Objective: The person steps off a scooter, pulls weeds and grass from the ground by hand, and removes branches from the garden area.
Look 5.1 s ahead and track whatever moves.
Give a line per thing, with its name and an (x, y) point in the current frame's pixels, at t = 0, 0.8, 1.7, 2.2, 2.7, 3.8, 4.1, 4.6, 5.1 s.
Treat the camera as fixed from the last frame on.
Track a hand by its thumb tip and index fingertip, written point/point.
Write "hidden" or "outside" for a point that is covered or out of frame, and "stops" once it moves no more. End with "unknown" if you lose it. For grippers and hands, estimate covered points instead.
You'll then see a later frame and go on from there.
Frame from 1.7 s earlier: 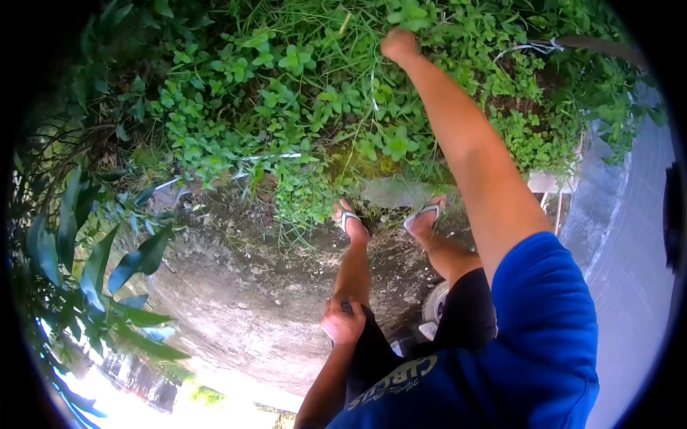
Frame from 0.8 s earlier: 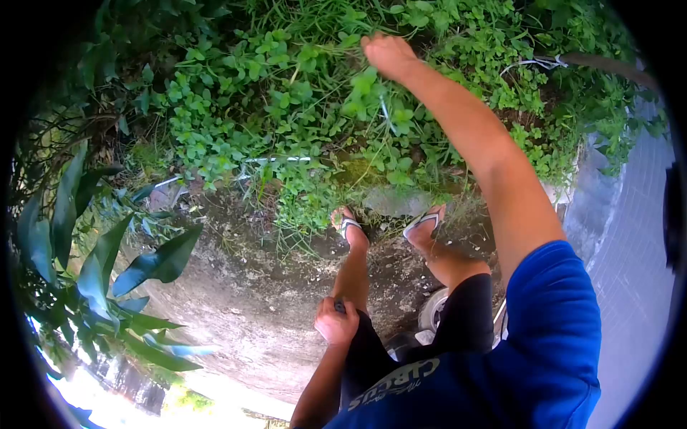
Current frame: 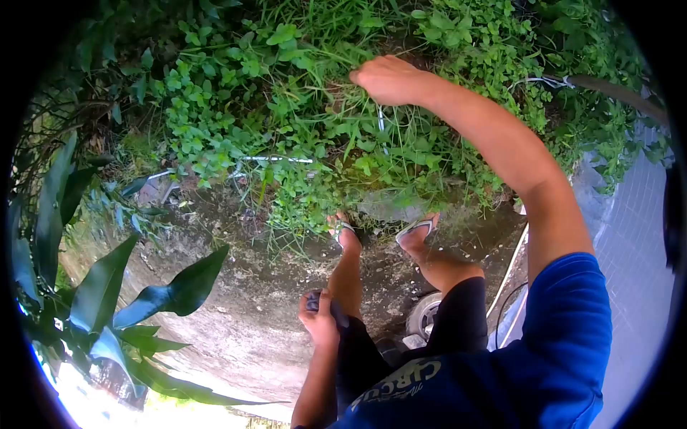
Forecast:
dark gray folded cloth: (313, 302) (326, 299) (319, 298) (325, 294) (339, 295) (333, 295) (337, 296) (338, 298) (337, 302)
bunch of grass and leafy weeds: (346, 82) (337, 47) (315, 39) (300, 53) (320, 187) (380, 39) (400, 84) (338, 70) (335, 75)
left hand: (328, 292)/(325, 295) (334, 290)/(327, 296) (328, 293)/(321, 298) (334, 285)/(327, 292) (347, 287)/(338, 292) (339, 287)/(333, 293) (345, 289)/(337, 294) (344, 293)/(336, 299) (343, 296)/(337, 304)
right hand: (382, 81)/(372, 85) (346, 39)/(345, 40) (331, 30)/(332, 28) (331, 57)/(325, 58) (364, 200)/(344, 187) (398, 31)/(390, 28) (438, 100)/(425, 92) (369, 69)/(342, 65) (355, 72)/(354, 75)

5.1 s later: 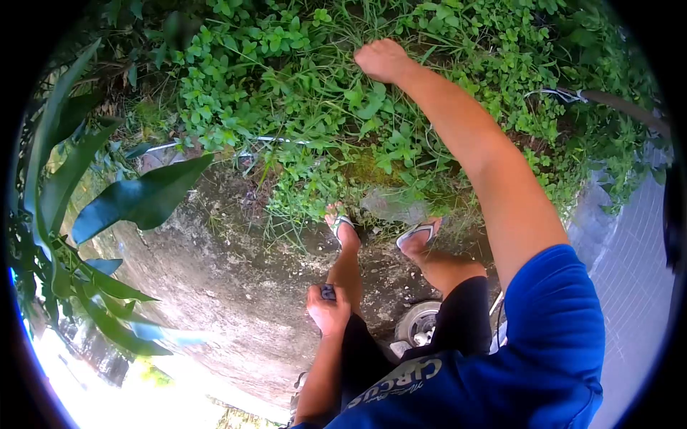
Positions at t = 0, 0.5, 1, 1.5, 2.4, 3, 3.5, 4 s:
dark gray folded cloth: (327, 293) (336, 292) (325, 285) (331, 288) (331, 361) (323, 371) (309, 369) (317, 364)
bunch of grass and leafy weeds: (352, 62) (384, 92) (416, 52) (410, 101) (556, 314) (628, 308) hidden hidden
left hand: (335, 286)/(327, 294) (342, 284)/(335, 289) (333, 278)/(325, 283) (341, 287)/(331, 287) (325, 349)/(300, 341) (312, 358)/(292, 350) (300, 358)/(282, 351) (315, 353)/(287, 342)
right hand: (372, 61)/(371, 65) (420, 94)/(416, 91) (434, 53)/(429, 49) (431, 129)/(426, 112) (568, 324)/(569, 316) (624, 335)/(630, 312) unknown

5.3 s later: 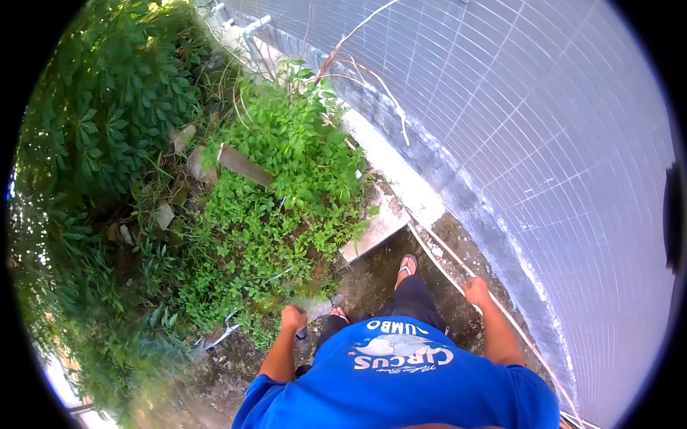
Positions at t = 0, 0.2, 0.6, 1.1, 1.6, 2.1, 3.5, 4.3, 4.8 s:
dark gray folded cloth: (302, 331) (330, 273) (359, 141) (353, 71) (390, 55) (421, 127) (327, 34) (328, 68) (311, 52)
dry bare branching shrub: (322, 73) (322, 73) (322, 73) (331, 70) (356, 64) (389, 51) (314, 53) (291, 87) (287, 87)
left hand: (304, 313)/(301, 312) (334, 255)/(328, 257) (371, 109)/(355, 120) (380, 50)/(357, 45) (412, 34)/(393, 29) (426, 121)/(404, 106) (311, 11)/(311, 24) (301, 62)/(304, 70) (319, 38)/(311, 61)
right hand: (464, 285)/(469, 287) (484, 238)/(490, 243) (531, 141)/(537, 145) (534, 130)/(541, 133) (532, 127)/(540, 131) (522, 125)/(526, 126) (394, 66)/(397, 69) (359, 62)/(360, 63) (298, 46)/(290, 46)

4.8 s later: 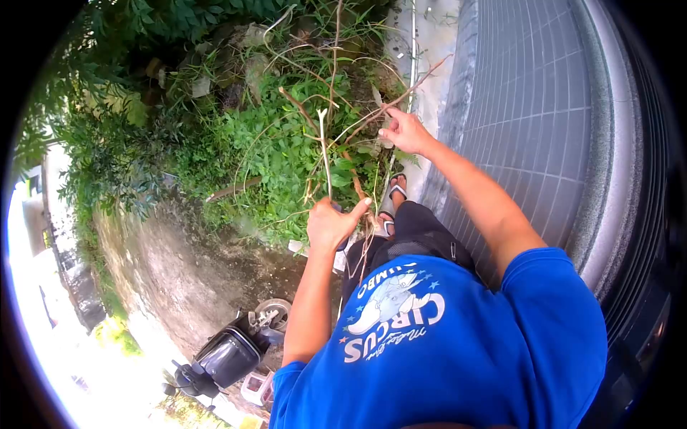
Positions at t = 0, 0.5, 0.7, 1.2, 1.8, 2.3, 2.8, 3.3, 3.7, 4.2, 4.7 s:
dark gray folded cloth: (336, 211) hidden hidden hidden hidden hidden (349, 162) (466, 72) (441, 68) (442, 67) (435, 70)
dry bare branching shrub: (335, 148) (319, 149) (320, 151) (328, 155) (327, 153) (337, 143) (344, 152) stops
long grass clump with roots: hidden hidden hidden hidden hidden (317, 62) (317, 62) (317, 62) (317, 62) (274, 58) (224, 8)
left hand: (367, 204)/(332, 211) (354, 216)/(319, 204) (336, 215)/(304, 206) (347, 226)/(322, 218) (341, 223)/(319, 218) (332, 173)/(319, 173) (321, 176)/(316, 188) (450, 85)/(453, 89) (438, 64)/(441, 68) (437, 62)/(441, 66) (433, 64)/(436, 69)
right hand: (383, 132)/(385, 109) (375, 120)/(368, 104) (375, 135)/(351, 118) (410, 133)/(390, 124) (393, 134)/(388, 127) (347, 64)/(346, 65) (340, 2)/(338, 3) (297, 23)/(287, 31) (298, 45)/(285, 53) (273, 48)/(279, 47) (191, 9)/(197, 6)

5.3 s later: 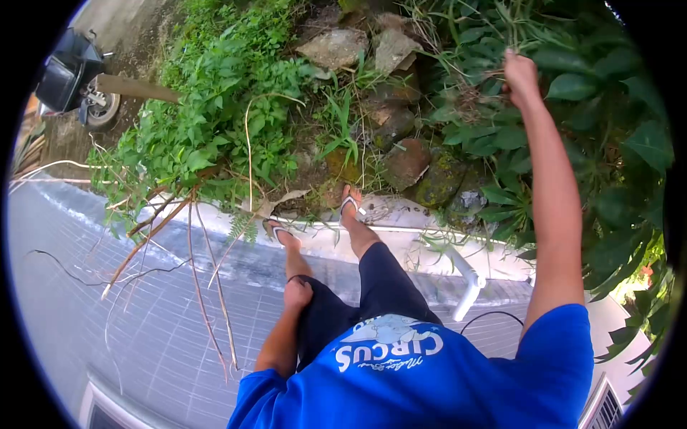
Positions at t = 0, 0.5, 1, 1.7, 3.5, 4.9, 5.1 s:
dark gray folded cloth: (299, 282) (301, 281) (298, 284) (300, 278) hidden (289, 271) (288, 272)
long grass clump with roots: (488, 75) (414, 82) (414, 82) (414, 82) hidden hidden hidden
tuft of long green grass: (342, 123) (342, 123) (311, 128) (342, 123) hidden hidden hidden
right hand: (508, 49)/(503, 65) (369, 157)/(380, 126) (323, 135)/(319, 134) (364, 134)/(366, 136) unknown

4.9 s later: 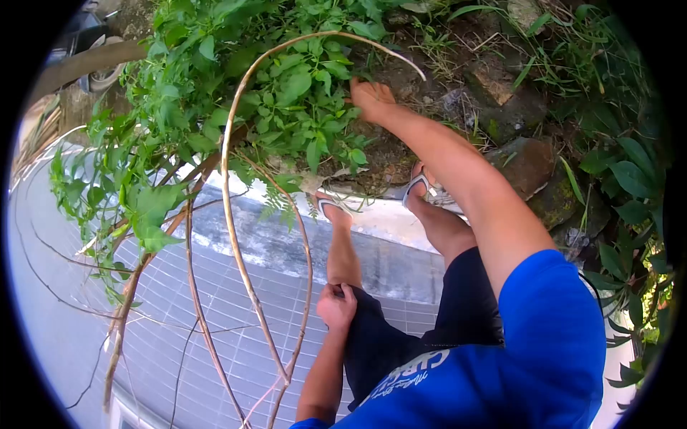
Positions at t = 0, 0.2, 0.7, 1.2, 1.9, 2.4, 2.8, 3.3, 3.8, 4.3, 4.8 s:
dark gray folded cloth: (338, 292) (338, 292) (342, 292) (339, 319) (336, 354) (349, 356) (337, 351) (242, 398) (252, 353) (143, 341) (121, 324)
dry bare branching shrub: (188, 204) (188, 204) (188, 204) (188, 204) (188, 204) (188, 204) (188, 204) (188, 204) (188, 204) (171, 219) (184, 184)
small broad-leaved weed: (350, 94) (345, 102) (397, 82) hidden hidden hidden hidden hidden hidden hidden hidden
left hand: (344, 282)/(340, 291) (343, 283)/(338, 291) (347, 285)/(342, 292) (347, 300)/(342, 303) (331, 328)/(327, 328) (342, 327)/(339, 329) (323, 327)/(321, 329) (247, 395)/(211, 375) (267, 348)/(261, 333) (105, 333)/(104, 314) (82, 306)/(88, 297)
right hand: (354, 107)/(357, 92) (350, 111)/(346, 97) (410, 99)/(416, 107) unknown

